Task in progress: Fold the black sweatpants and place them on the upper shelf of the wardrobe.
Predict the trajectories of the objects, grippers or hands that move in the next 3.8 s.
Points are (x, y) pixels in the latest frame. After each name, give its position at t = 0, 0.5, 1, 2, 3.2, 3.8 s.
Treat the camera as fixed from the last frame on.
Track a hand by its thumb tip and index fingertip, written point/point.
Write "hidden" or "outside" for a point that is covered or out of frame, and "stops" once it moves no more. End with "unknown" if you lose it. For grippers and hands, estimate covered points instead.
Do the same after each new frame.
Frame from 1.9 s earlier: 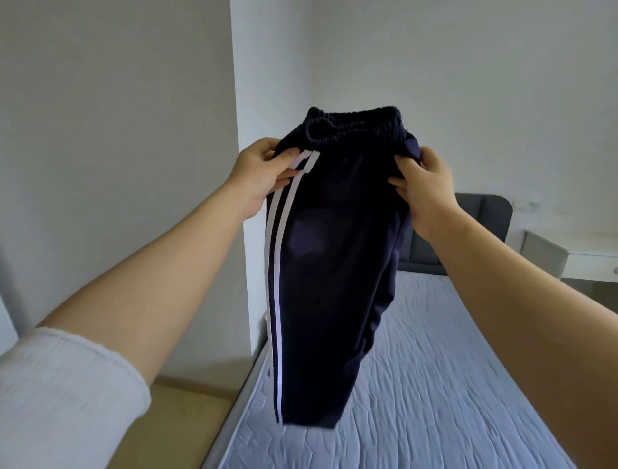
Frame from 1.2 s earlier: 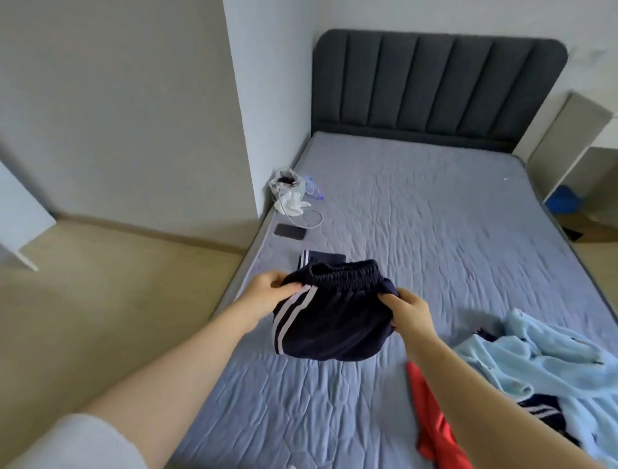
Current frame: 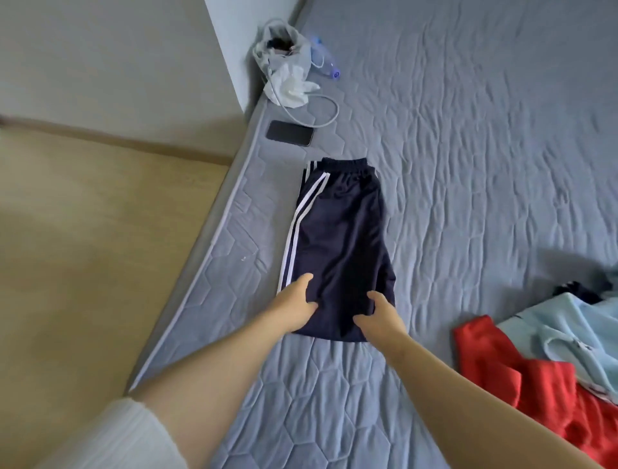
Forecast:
black sweatpants with white stripes: (340, 251) (336, 254) (336, 267) (351, 368) (342, 334) (342, 338)
left hand: (314, 301)/(309, 271) (305, 330)/(323, 296) (285, 348)/(299, 341) (318, 340)/(318, 337) (323, 330)/(319, 301) (309, 338)/(286, 322)
right hand: (357, 314)/(368, 287) (348, 341)/(344, 304) (368, 341)/(355, 331) (391, 349)/(387, 349) (360, 345)/(368, 314) (366, 351)/(394, 340)

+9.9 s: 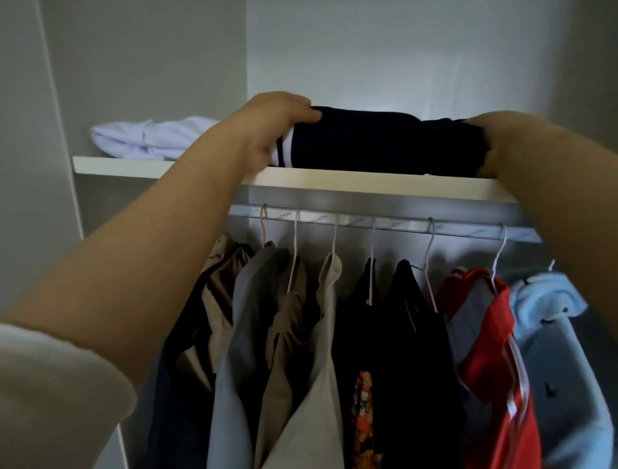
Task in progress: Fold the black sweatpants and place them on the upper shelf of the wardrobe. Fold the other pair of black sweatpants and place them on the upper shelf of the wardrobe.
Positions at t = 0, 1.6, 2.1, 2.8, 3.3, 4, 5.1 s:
black sweatpants with white stripes: (381, 143) (381, 128) (223, 125) (213, 99) (217, 122) hidden hidden
left hand: (314, 112)/(313, 107) (330, 75)/(326, 74) (170, 95)/(174, 90) (143, 73)/(161, 51) (183, 109)/(178, 119) (285, 363)/(295, 358) unknown
right hand: (463, 124)/(464, 138) (440, 123)/(445, 116) (272, 120)/(275, 128) (277, 113)/(273, 119) (238, 99)/(245, 128) (328, 358)/(323, 364) unknown

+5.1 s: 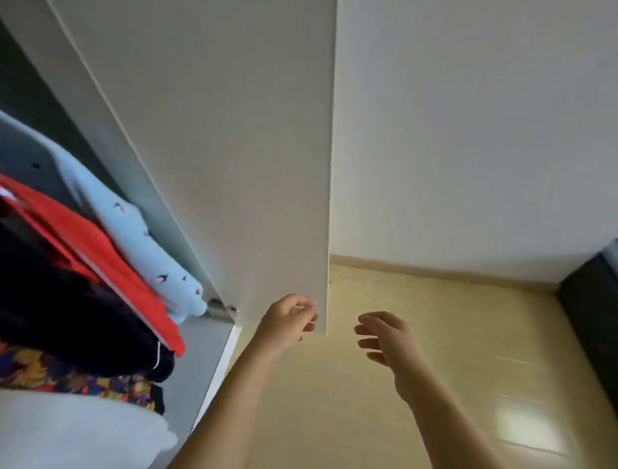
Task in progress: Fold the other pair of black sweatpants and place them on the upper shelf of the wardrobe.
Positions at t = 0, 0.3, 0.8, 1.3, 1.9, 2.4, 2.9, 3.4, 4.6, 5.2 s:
left hand: (313, 305)/(320, 305) (534, 361)/(550, 367) outside outside unknown
right hand: (361, 320)/(355, 321) (591, 405)/(583, 402) outside outside unknown

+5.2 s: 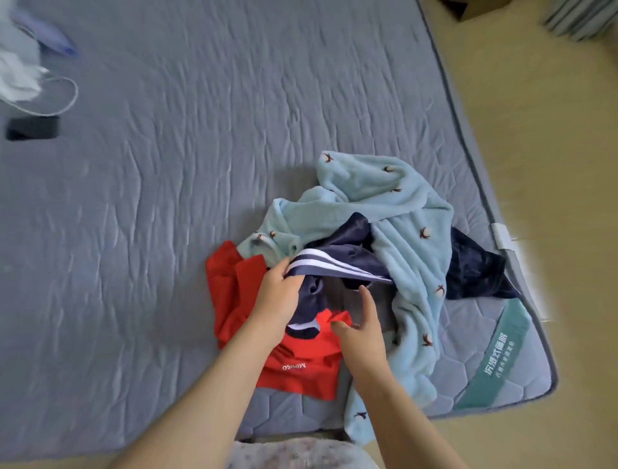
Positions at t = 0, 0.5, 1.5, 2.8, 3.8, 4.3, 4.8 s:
second black sweatpants with white stripes: (333, 266) (127, 346) (92, 392) (35, 449) outside hidden outside
left hand: (299, 270)/(313, 253) outside (5, 340)/(55, 266) (26, 307)/outside unknown
right hand: (333, 325)/(350, 282) (183, 369)/(225, 292) (155, 309)/(159, 346) (63, 309)/(67, 340) (64, 317)/(36, 325) unknown

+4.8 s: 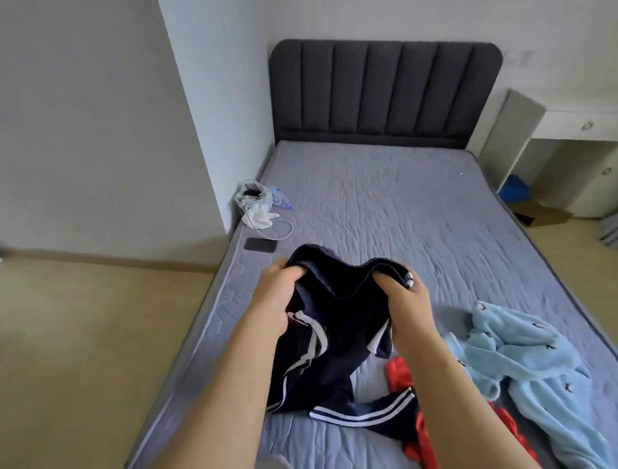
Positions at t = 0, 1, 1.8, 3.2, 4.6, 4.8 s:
second black sweatpants with white stripes: (333, 334) (403, 229) (379, 153) (412, 133) (356, 28) outside
left hand: (304, 270)/(312, 265) (291, 58)/(318, 60) (300, 10)/(305, 17) (393, 14)/outside outside outside
right hand: (372, 275)/(371, 267) (527, 92)/(496, 110) (468, 18)/(460, 34) outside outside outside

